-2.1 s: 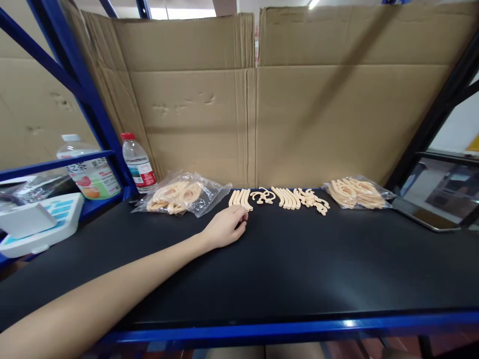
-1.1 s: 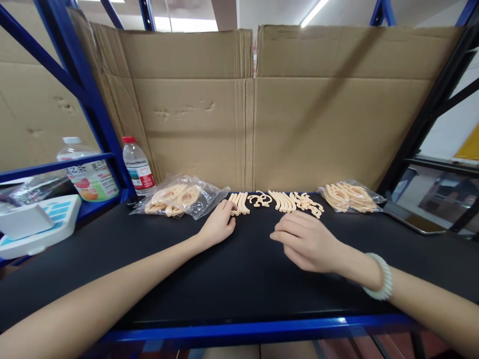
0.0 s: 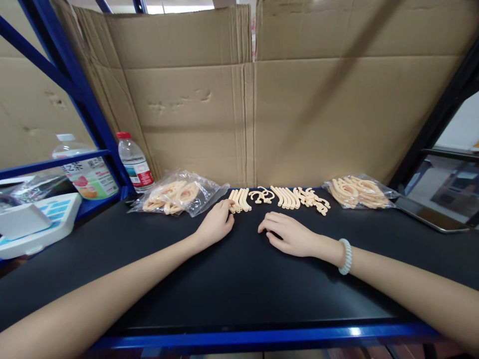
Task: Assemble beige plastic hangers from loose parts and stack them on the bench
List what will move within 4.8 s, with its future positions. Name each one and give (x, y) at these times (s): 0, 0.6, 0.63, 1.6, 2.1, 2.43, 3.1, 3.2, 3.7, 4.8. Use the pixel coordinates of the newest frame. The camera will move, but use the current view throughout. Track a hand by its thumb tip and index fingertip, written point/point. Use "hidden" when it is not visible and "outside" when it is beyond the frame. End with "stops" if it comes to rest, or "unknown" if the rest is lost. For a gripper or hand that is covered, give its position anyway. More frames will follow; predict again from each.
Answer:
beige curved hanger arm: (231, 199) (230, 204) (230, 204) (231, 195) (250, 212) (256, 208) (237, 218) (237, 218) (239, 225) (241, 214)
beige hanger hook: (267, 193) (267, 193) (267, 193) (264, 196) (274, 201) (270, 206) (274, 203) (274, 203) (270, 207) (270, 207)
left hand: (231, 214)/(236, 206) (226, 215)/(234, 213) (227, 215)/(234, 214) (235, 208)/(242, 206) (255, 219)/(255, 224) (257, 228)/(243, 221) (257, 225)/(249, 222) (258, 226)/(250, 224) (261, 230)/(258, 231) (261, 226)/(250, 218)
right hand: (269, 233)/(260, 235) (269, 233)/(260, 236) (269, 233)/(260, 236) (265, 199)/(262, 199) (275, 199)/(276, 200) (271, 208)/(273, 211) (267, 221)/(271, 220) (266, 221)/(270, 222) (264, 226)/(270, 226) (266, 229)/(274, 229)

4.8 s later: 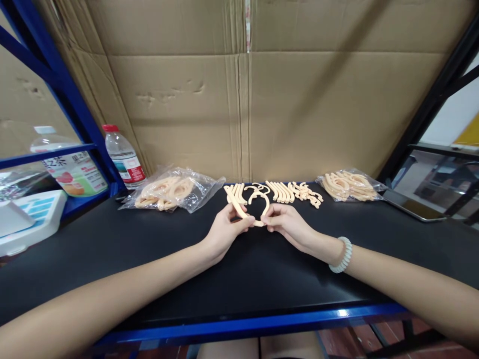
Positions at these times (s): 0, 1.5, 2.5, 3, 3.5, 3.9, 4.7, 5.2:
beige curved hanger arm: (237, 207) (230, 204) (231, 206) (233, 206) (232, 207) (229, 205) (244, 221) (245, 217)
beige hanger hook: (266, 200) (258, 194) (255, 199) (250, 203) (256, 200) (250, 196) (263, 202) (264, 200)
beige curved hanger arm: (273, 189) (276, 188) (273, 195) (267, 201) (263, 202) (275, 207) (283, 218) (283, 216)
left hand: (257, 219)/(246, 212) (253, 217)/(244, 208) (257, 223)/(244, 211) (255, 229)/(243, 215) (255, 228)/(242, 216) (252, 217)/(241, 211) (234, 220)/(231, 222) (234, 216)/(233, 218)
right hand: (262, 223)/(269, 222) (277, 188)/(272, 191) (263, 213)/(263, 208) (257, 221)/(256, 216) (254, 224)/(256, 219) (274, 215)/(272, 209) (292, 218)/(291, 218) (292, 216)/(292, 217)

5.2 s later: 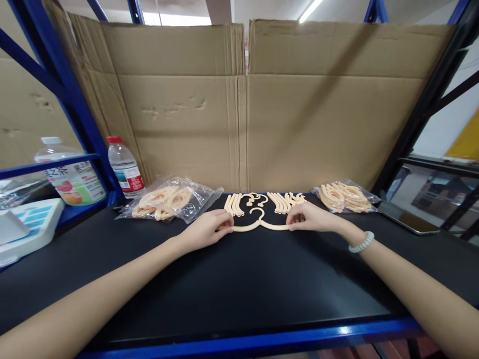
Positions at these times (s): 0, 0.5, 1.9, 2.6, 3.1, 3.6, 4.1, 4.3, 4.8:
beige hanger hook: (263, 197) (263, 197) (263, 197) (263, 197) (263, 197) (263, 197) (262, 198) (261, 197) (278, 190)
left hand: (231, 227)/(230, 230) (227, 227)/(229, 223) (222, 226)/(224, 224) (222, 226)/(224, 223) (223, 217)/(223, 218) (223, 211)/(229, 209) (224, 213)/(232, 210) (226, 213)/(232, 212) (227, 214)/(230, 215)
right hand: (288, 228)/(288, 229) (295, 228)/(293, 225) (297, 223)/(298, 224) (298, 223)/(299, 225) (299, 222)/(296, 220) (277, 201)/(272, 202) (264, 202)/(261, 204) (264, 198)/(261, 200) (280, 189)/(279, 190)

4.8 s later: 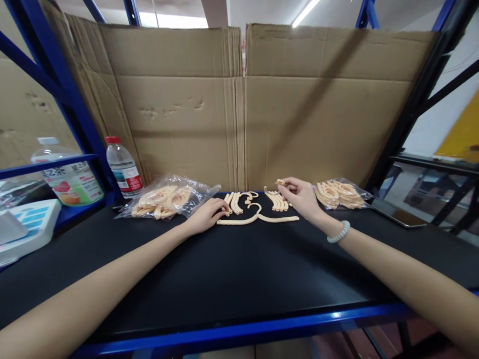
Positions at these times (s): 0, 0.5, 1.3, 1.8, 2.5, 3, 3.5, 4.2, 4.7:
beige curved hanger arm: (226, 202) (224, 203) (216, 211) (237, 201) (229, 222) (233, 233) (236, 238) (235, 223) (232, 221)
beige hanger hook: (275, 187) (290, 190) (280, 200) (277, 193) (280, 204) (266, 210) (270, 212) (263, 216) (258, 213)
left hand: (226, 211)/(229, 213) (224, 211)/(227, 214) (209, 217)/(219, 222) (237, 212)/(240, 215) (250, 227)/(238, 227) (254, 237)/(242, 238) (257, 240)/(244, 246) (261, 239)/(255, 232) (258, 233)/(249, 227)
right hand: (277, 186)/(276, 188) (287, 190)/(284, 189) (282, 202)/(277, 199) (275, 206)/(274, 204) (269, 218)/(270, 216) (262, 227)/(264, 230) (260, 230)/(268, 232) (257, 234)/(257, 234) (274, 208)/(269, 208)

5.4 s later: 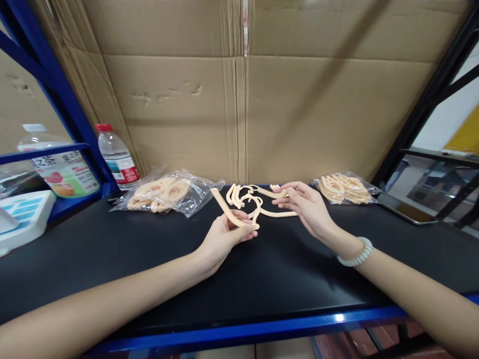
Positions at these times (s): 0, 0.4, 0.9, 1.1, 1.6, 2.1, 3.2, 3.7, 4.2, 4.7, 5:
beige curved hanger arm: (229, 214) (228, 214) (230, 215) (230, 215) (235, 213) (233, 210) (240, 217) stops
beige hanger hook: (257, 205) (245, 209) (242, 214) (243, 214) (250, 216) (259, 202) stops
beige curved hanger arm: (270, 193) (270, 196) (271, 201) (268, 205) (267, 210) (280, 208) (279, 214) stops
left hand: (259, 227)/(248, 217) (258, 228)/(248, 219) (259, 233)/(249, 220) (260, 234)/(249, 221) (260, 236)/(250, 224) (256, 225)/(246, 220) (231, 220)/(231, 224) (229, 218)/(233, 219) (226, 219)/(233, 213) (219, 218)/(229, 211) (220, 217)/(229, 212)
right hand: (286, 187)/(282, 190) (272, 210)/(274, 192) (262, 226)/(259, 214) (260, 228)/(257, 217) (259, 232)/(261, 226) (261, 226)/(267, 219) (290, 217)/(290, 215) (288, 217)/(290, 218) (295, 212)/(292, 209) (298, 216)/(295, 212) (299, 215)/(297, 213)

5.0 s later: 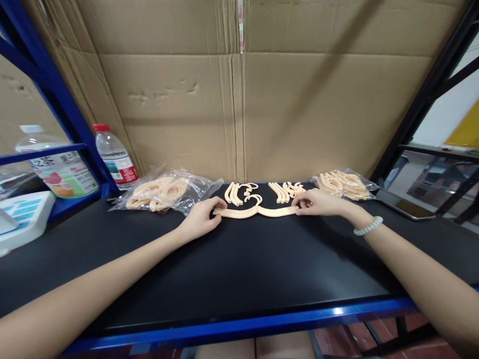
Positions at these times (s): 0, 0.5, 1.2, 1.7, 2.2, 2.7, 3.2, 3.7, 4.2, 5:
beige curved hanger arm: (227, 192) (227, 192) (227, 192) (227, 192) (226, 195) (227, 195) (227, 186) (237, 200) (243, 201) (234, 201)
beige hanger hook: (254, 185) (254, 185) (254, 185) (254, 185) (254, 185) (248, 185) (254, 171) (269, 195) (263, 189) (268, 191)
left hand: (217, 216)/(226, 210) (218, 205)/(223, 199) (202, 207)/(209, 211) (206, 202)/(213, 203) (219, 197)/(229, 197) (221, 197)/(227, 200) (226, 192)/(233, 191) (232, 210)/(242, 207) (236, 203)/(242, 204) (248, 215)/(245, 212)
right hand: (296, 212)/(294, 211) (294, 206)/(293, 202) (294, 199)/(295, 201) (291, 197)/(289, 199) (263, 189)/(258, 188) (253, 188)/(251, 190) (260, 169)/(259, 173) (267, 200)/(266, 202) (263, 207)/(269, 203) (259, 211)/(259, 213)

